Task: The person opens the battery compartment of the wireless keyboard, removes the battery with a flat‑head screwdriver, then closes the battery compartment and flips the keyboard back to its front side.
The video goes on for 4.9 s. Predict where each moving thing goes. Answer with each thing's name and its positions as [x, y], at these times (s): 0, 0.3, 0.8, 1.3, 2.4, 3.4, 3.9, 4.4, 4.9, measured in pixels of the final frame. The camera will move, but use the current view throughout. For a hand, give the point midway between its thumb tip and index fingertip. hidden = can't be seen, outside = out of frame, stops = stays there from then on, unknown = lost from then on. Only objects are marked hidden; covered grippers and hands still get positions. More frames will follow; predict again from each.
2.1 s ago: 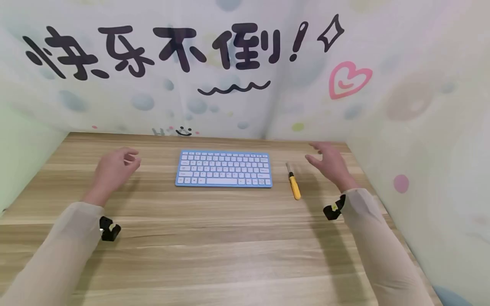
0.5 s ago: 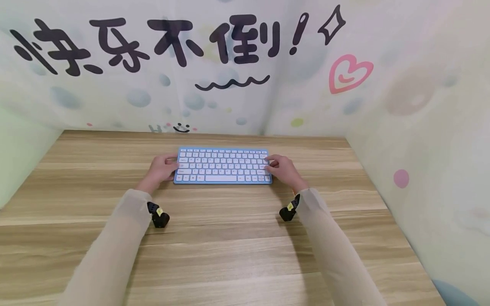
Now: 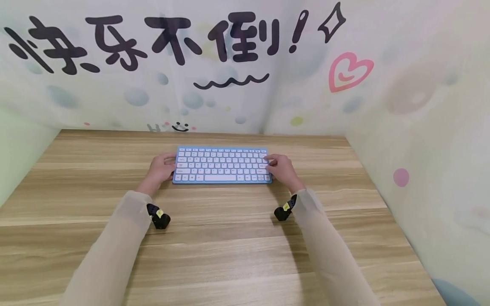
blue wireless keyboard: [222, 165] [223, 165] [224, 164] [223, 160] [221, 141] [220, 135] [221, 132] [223, 122] [226, 117]
left hand: [175, 158] [175, 160] [175, 157] [173, 151] [171, 120] [180, 110] [184, 106] [200, 95] [214, 90]
right hand: [264, 162] [264, 162] [265, 162] [267, 160] [263, 155] [228, 152] [221, 150] [231, 140] [239, 135]

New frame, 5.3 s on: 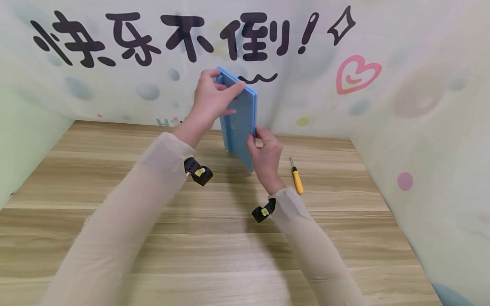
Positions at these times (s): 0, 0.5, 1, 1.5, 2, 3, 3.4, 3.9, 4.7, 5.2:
blue wireless keyboard: [238, 120] [247, 114] [254, 105] [256, 103] [259, 104] [253, 120] [244, 126] [237, 138] [232, 155] [229, 163]
small blue battery cover: hidden hidden [243, 59] [247, 56] [255, 58] [268, 78] [262, 86] [260, 103] [263, 129] [261, 139]
left hand: [230, 77] [239, 96] [224, 134] [218, 151] [218, 150] [200, 147] [190, 148] [181, 150] [178, 156] [177, 160]
right hand: [250, 130] [256, 126] [260, 121] [263, 117] [268, 117] [290, 115] [289, 120] [284, 126] [280, 145] [276, 156]

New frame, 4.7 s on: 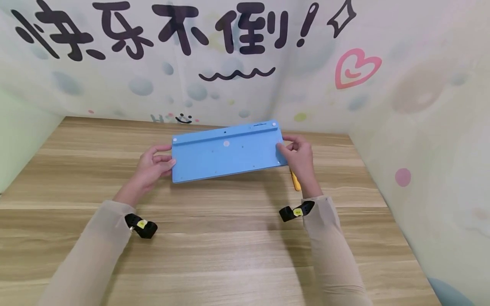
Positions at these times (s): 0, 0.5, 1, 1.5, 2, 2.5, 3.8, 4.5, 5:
blue wireless keyboard: [229, 152] [226, 160] [224, 170] [222, 175] stops
small blue battery cover: [260, 125] [258, 136] [257, 149] [255, 157] [256, 159] stops
left hand: [173, 154] [172, 158] [173, 165] [174, 169] [175, 169] [176, 170] [223, 154] [252, 157] [254, 159]
right hand: [278, 142] [274, 153] [271, 165] [269, 174] stops

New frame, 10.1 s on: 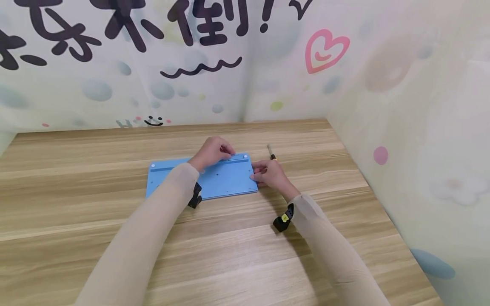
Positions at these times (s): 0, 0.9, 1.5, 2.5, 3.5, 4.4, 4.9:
small blue battery cover: [233, 157] [219, 148] stops
left hand: [233, 154] [216, 145] [210, 144] [214, 144] [215, 143] [209, 161] [198, 163]

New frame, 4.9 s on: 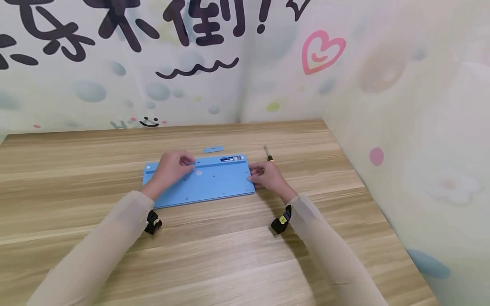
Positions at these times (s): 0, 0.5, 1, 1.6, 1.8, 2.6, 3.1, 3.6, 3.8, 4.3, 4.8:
yellow-handled screwdriver: [271, 160] [271, 160] [271, 160] [271, 160] [271, 160] [270, 165] [268, 160] [264, 156] [262, 155] [253, 156] [249, 154]
right hand: [247, 173] [247, 173] [247, 173] [262, 158] [268, 156] [271, 164] [272, 160] [268, 156] [266, 155] [258, 155] [255, 153]

